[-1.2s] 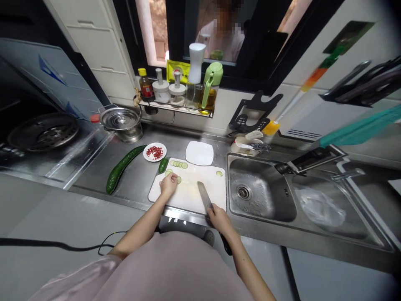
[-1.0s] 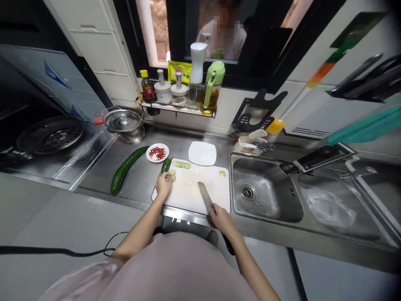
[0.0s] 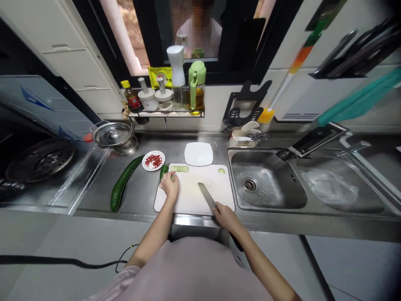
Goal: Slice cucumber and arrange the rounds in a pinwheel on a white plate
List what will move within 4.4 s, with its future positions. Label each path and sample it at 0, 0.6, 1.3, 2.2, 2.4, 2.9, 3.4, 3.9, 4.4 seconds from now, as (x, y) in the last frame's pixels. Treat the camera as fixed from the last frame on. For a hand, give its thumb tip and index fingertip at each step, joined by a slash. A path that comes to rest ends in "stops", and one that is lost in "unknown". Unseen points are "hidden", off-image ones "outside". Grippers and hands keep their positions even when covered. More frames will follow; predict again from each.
cucumber slice: hidden (186, 170) (191, 177) (193, 189) stops
left hand: (174, 176)/(175, 173) (184, 169)/(185, 166) (189, 179)/(188, 177) (190, 191)/(188, 186) stops
right hand: (214, 208)/(214, 210) (218, 208)/(218, 211) (216, 207)/(217, 210) (211, 209)/(210, 211) (211, 210)/(211, 212) (209, 211)/(209, 212) (209, 212)/(208, 213) (209, 213)/(207, 212) (211, 216)/(210, 217)

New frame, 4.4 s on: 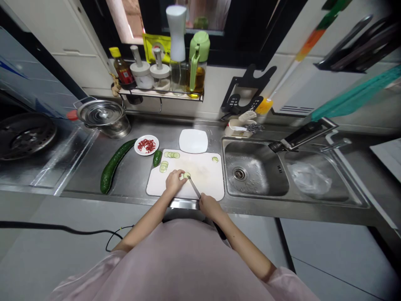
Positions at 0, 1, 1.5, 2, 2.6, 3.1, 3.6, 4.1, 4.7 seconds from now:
kitchen knife: (196, 189) (194, 187) (196, 190) (207, 190) (209, 186) (206, 183) (203, 183) (204, 180) (208, 180)
cucumber slice: (187, 176) (187, 175) (187, 175) (187, 175) (187, 176) (164, 173) stops
left hand: (185, 178)/(184, 173) (185, 178)/(184, 173) (186, 178)/(185, 173) (185, 178)/(185, 173) (185, 176)/(186, 175) (162, 173)/(162, 173) (159, 172)/(159, 171) (165, 166)/(164, 162) (176, 154)/(179, 153)
right hand: (202, 200)/(201, 201) (201, 196)/(199, 197) (203, 201)/(202, 202) (212, 198)/(210, 200) (214, 193)/(212, 195) (211, 191)/(210, 190) (208, 191)/(207, 190) (209, 188)/(209, 188) (213, 189)/(212, 191)

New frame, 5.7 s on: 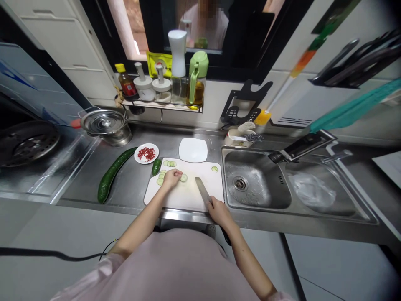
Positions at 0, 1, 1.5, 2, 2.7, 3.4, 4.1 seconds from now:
kitchen knife: (204, 192) (195, 192) (192, 191) (191, 190) (191, 190) (193, 193) (190, 189)
right hand: (209, 202)/(209, 204) (201, 199)/(202, 201) (198, 198)/(199, 200) (199, 198)/(198, 197) (198, 198)/(198, 198) (201, 202)/(200, 202) (198, 198)/(198, 199)

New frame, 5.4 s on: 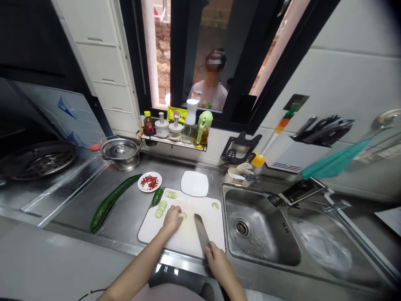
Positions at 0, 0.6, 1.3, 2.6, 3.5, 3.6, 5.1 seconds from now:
kitchen knife: hidden (203, 235) (199, 232) (202, 231) (203, 231) (202, 231) (190, 231)
cucumber slice: (183, 216) (180, 218) (157, 216) hidden hidden hidden (155, 217)
cucumber slice: hidden hidden hidden (172, 195) (178, 198) (180, 202) (181, 217)
left hand: (180, 217)/(180, 213) (176, 218)/(178, 214) (152, 217)/(154, 213) (171, 197)/(171, 192) (175, 196)/(178, 194) (177, 198)/(180, 196) (177, 212)/(178, 209)

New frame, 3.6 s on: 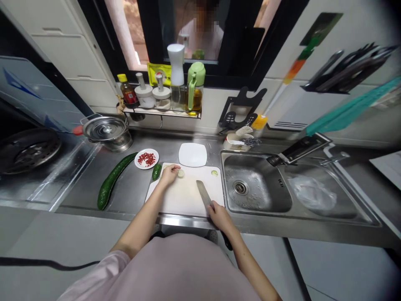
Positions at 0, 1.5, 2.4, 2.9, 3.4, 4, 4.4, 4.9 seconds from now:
kitchen knife: (204, 196) (193, 197) (192, 196) (194, 197) (192, 195) (191, 194) (192, 195) (193, 196)
cucumber slice: (180, 174) (183, 186) stops
left hand: (177, 171)/(180, 168) (179, 183)/(180, 180) stops
right hand: (209, 206)/(209, 209) (200, 207)/(199, 206) (201, 207)/(200, 206) (202, 207)/(201, 206) (202, 208)/(200, 205) (201, 206)/(198, 204) (202, 206)/(199, 203) (204, 209)/(201, 206)

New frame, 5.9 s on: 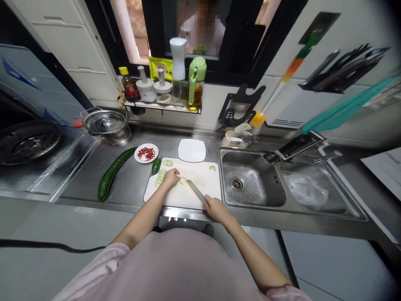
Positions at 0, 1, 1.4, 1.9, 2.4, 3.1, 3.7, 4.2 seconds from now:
kitchen knife: (198, 192) (204, 184) stops
cucumber slice: (182, 181) (184, 180) (183, 181) (165, 184) (159, 185) hidden hidden (158, 186)
cucumber slice: hidden hidden hidden (170, 162) (170, 162) (170, 162) (171, 161) (184, 172)
left hand: (179, 178)/(179, 175) (180, 180)/(182, 178) (179, 181)/(181, 179) (160, 184)/(162, 183) (153, 183)/(156, 182) (168, 169)/(168, 164) (172, 161)/(171, 161) (183, 172)/(180, 172)
right hand: (206, 202)/(206, 202) (208, 193)/(208, 193) stops

